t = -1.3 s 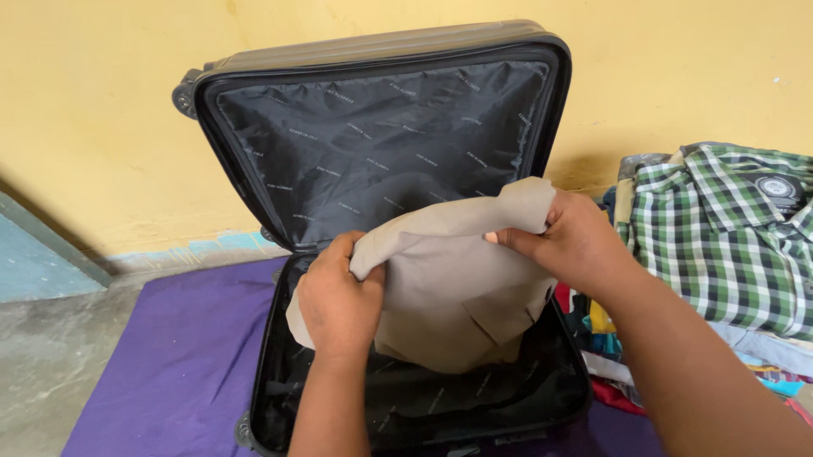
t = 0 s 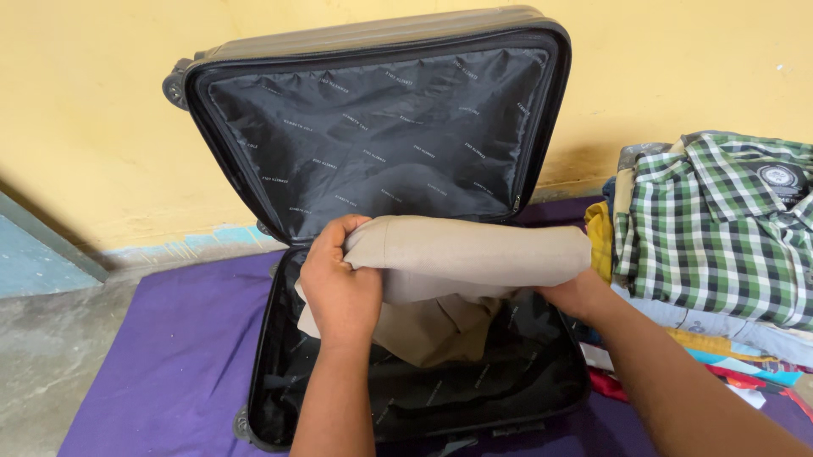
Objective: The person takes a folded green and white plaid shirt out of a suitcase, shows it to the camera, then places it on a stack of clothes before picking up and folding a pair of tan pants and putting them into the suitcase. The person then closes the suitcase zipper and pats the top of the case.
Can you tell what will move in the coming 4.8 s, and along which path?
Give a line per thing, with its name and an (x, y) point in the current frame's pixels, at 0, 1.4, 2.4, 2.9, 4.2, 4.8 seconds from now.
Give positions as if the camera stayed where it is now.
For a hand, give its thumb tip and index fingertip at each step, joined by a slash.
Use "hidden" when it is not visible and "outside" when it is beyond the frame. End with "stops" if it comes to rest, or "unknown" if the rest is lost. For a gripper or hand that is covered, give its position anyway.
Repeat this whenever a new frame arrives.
tan pants: (445, 273) (487, 346) (489, 334) (478, 348) (447, 335) (439, 322)
left hand: (365, 249)/(365, 223) (491, 310)/(457, 275) (431, 281)/(421, 278) (438, 281)/(427, 279) (389, 248)/(398, 234) (399, 235)/(410, 228)
right hand: (522, 272)/(517, 252) (480, 282)/(458, 260) (484, 272)/(479, 270) (448, 266)/(439, 265) (421, 305)/(406, 288) (433, 305)/(408, 269)

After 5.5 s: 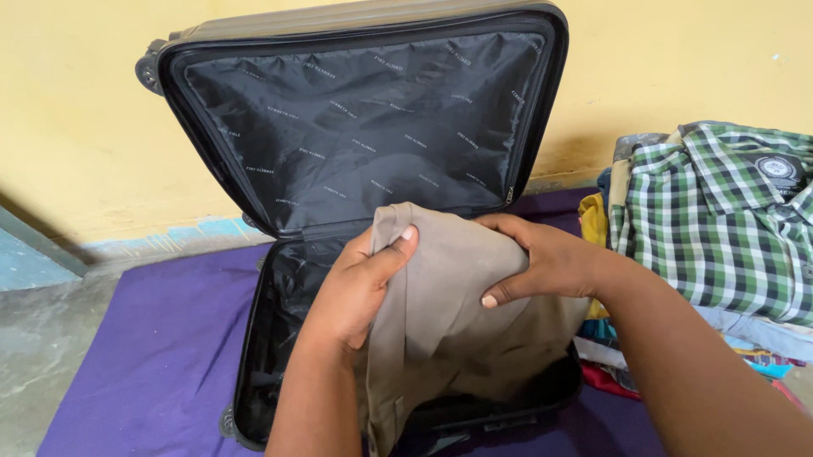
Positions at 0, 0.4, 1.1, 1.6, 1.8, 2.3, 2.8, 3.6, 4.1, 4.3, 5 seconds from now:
tan pants: (457, 311) (454, 314) (427, 280) (394, 286) (411, 277) (470, 266) (436, 295) (411, 337) (412, 350) (409, 348) (387, 341)
left hand: (410, 229)/(430, 222) (394, 225)/(403, 220) (406, 243)/(407, 262) (342, 247)/(366, 246) (366, 236)/(385, 237) (426, 223)/(449, 224) (389, 260)/(407, 258) (368, 331)/(333, 316) (401, 332)/(373, 309) (391, 333)/(370, 305) (377, 349)/(367, 317)
right hand: (485, 307)/(467, 228) (476, 291)/(472, 260) (426, 319)/(419, 278) (407, 302)/(410, 278) (458, 259)/(465, 241) (523, 221)/(497, 228) (478, 263)/(496, 259) (430, 356)/(439, 320) (464, 307)/(465, 298) (468, 309)/(481, 314) (410, 351)/(414, 323)

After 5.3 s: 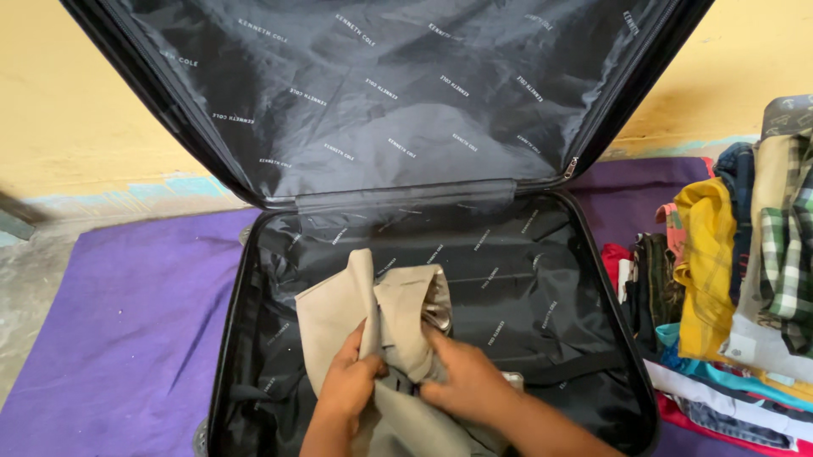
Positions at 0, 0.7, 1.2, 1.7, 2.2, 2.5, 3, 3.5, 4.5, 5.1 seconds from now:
tan pants: (391, 355) (480, 338) (445, 342) (388, 348) (371, 351) (394, 360) (403, 343) (391, 344) (393, 361) (412, 342)
left hand: (378, 367)/(375, 321) (419, 315)/(416, 275) (381, 325)/(382, 285) (329, 344)/(330, 308) (281, 358)/(263, 340) (395, 314)/(379, 280) (400, 268)/(391, 264) (384, 271)/(351, 278) (383, 327)/(349, 298) (460, 322)/(411, 304)
right hand: (419, 384)/(416, 312) (533, 311)/(545, 294) (499, 339)/(487, 292) (416, 344)/(425, 301) (387, 374)/(398, 312) (412, 338)/(403, 309) (449, 353)/(443, 313) (469, 362)/(481, 325) (451, 387)/(464, 370) (518, 369)/(518, 344)

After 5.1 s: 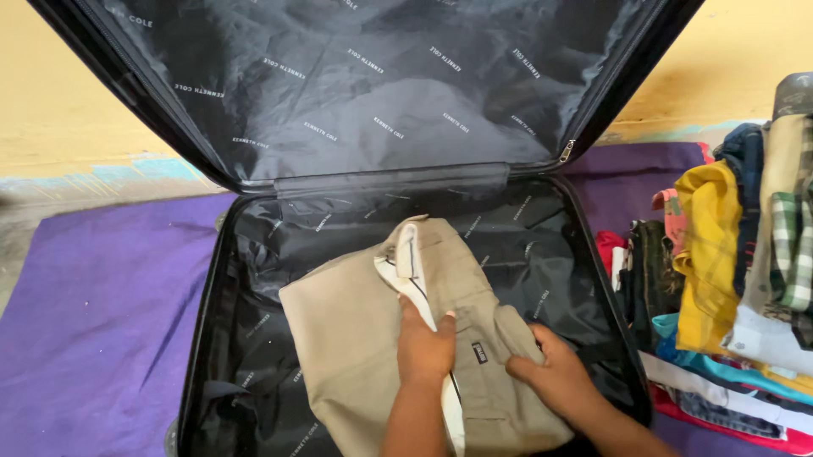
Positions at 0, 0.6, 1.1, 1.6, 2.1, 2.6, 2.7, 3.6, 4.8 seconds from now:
tan pants: (400, 336) (413, 334) (424, 330) (417, 324) (409, 341) (413, 356) (410, 357) (408, 347) (394, 360)
left hand: (449, 315)/(399, 296) (430, 370)/(400, 315) (443, 357)/(428, 319) (451, 353)/(408, 304) (333, 339)/(325, 304) (301, 374)/(309, 318) (304, 370)/(312, 313) (349, 335)/(330, 311) (351, 329)/(334, 326)
right hand: (510, 362)/(509, 336) (443, 379)/(439, 326) (473, 331)/(477, 300) (455, 356)/(459, 323) (438, 383)/(440, 335) (483, 328)/(501, 313) (477, 328)/(485, 315) (390, 414)/(385, 343) (454, 329)/(457, 321)

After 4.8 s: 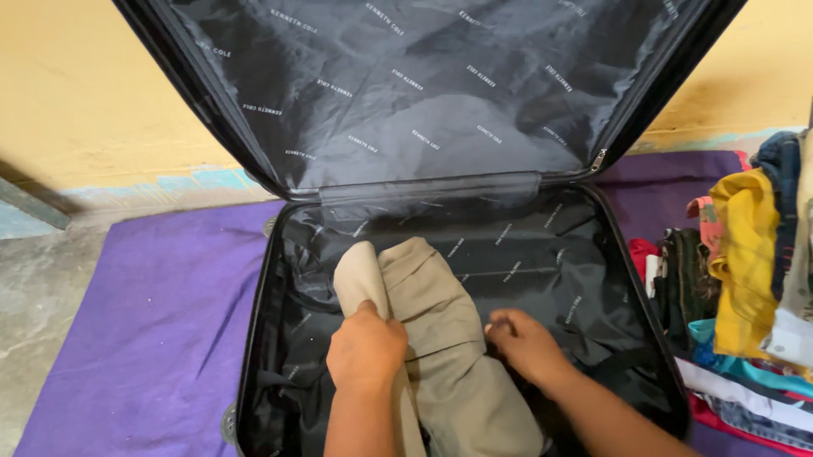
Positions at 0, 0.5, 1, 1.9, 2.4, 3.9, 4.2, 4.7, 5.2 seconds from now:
tan pants: (429, 353) (431, 339) (465, 339) (475, 331) (468, 327) (474, 312) (464, 313) (455, 311) (449, 299)
left hand: (390, 322)/(373, 319) (406, 303)/(374, 317) (467, 319)/(403, 299) (404, 310)/(401, 280) (383, 337)/(354, 318) (475, 300)/(468, 305) (482, 314)/(469, 321) (502, 316)/(476, 278) (502, 307)/(482, 273)
right hand: (486, 327)/(488, 320) (475, 361)/(467, 307) (510, 392)/(509, 342) (538, 310)/(538, 275) (513, 319)/(526, 281) (548, 312)/(529, 312) (539, 342)/(540, 326) (542, 305)/(566, 267) (528, 309)/(532, 275)

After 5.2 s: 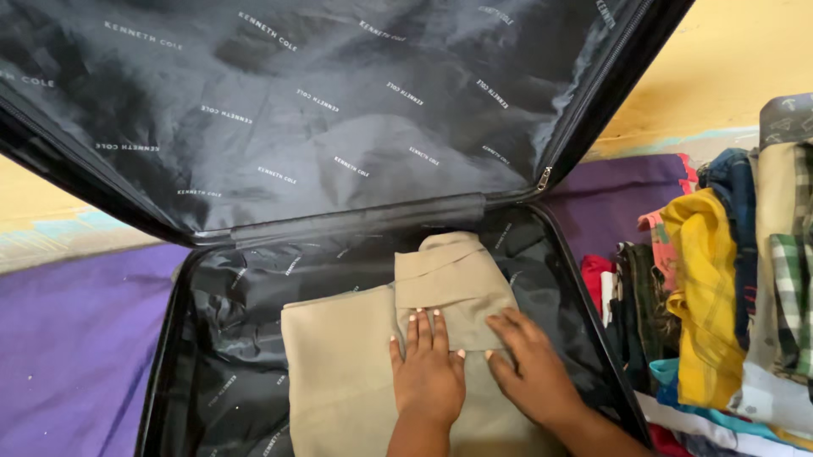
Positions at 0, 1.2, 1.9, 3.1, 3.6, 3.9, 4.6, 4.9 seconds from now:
tan pants: (400, 349) (421, 369) (399, 383) (395, 399) (393, 395) (385, 395) (419, 387) (429, 378)
left hand: (460, 353)/(436, 313) (365, 367)/(352, 355) (220, 394)/(206, 374) (221, 425)/(183, 397) (180, 430)/(183, 386) (181, 425)/(181, 382) (391, 368)/(347, 330) (359, 375)/(341, 351)
right hand: (487, 355)/(489, 314) (438, 417)/(439, 386) (384, 416)/(397, 363) (384, 423)/(381, 386) (376, 438)/(380, 385) (378, 444)/(372, 377) (402, 336)/(376, 343) (405, 387)/(426, 336)

